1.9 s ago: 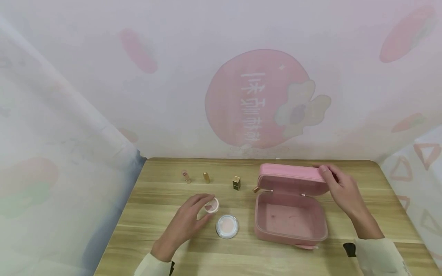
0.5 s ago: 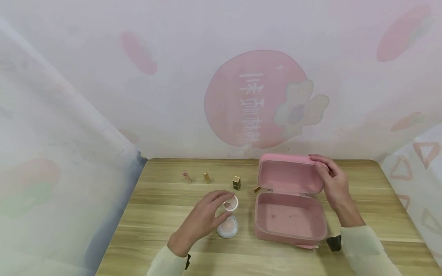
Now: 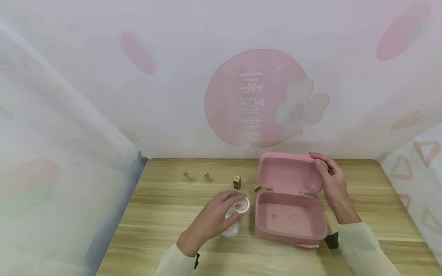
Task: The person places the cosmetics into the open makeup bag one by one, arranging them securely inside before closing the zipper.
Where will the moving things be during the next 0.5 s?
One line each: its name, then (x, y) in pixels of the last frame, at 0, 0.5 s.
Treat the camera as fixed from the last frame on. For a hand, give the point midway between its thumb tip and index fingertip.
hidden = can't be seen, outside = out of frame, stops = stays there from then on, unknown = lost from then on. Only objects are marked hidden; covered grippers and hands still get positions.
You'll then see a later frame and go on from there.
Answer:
small round concealer palette: (242, 204) (258, 206)
left hand: (235, 204) (251, 206)

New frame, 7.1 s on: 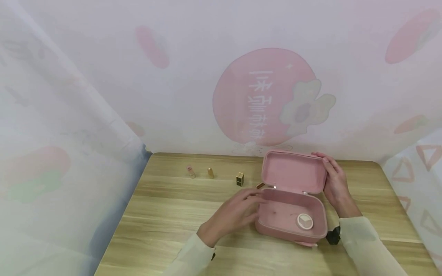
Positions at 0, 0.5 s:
left hand: (254, 206) (237, 213)

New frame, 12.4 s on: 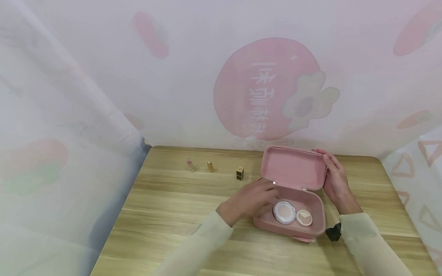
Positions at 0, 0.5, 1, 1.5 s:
left hand: (267, 200) (260, 193) (252, 188) (241, 182)

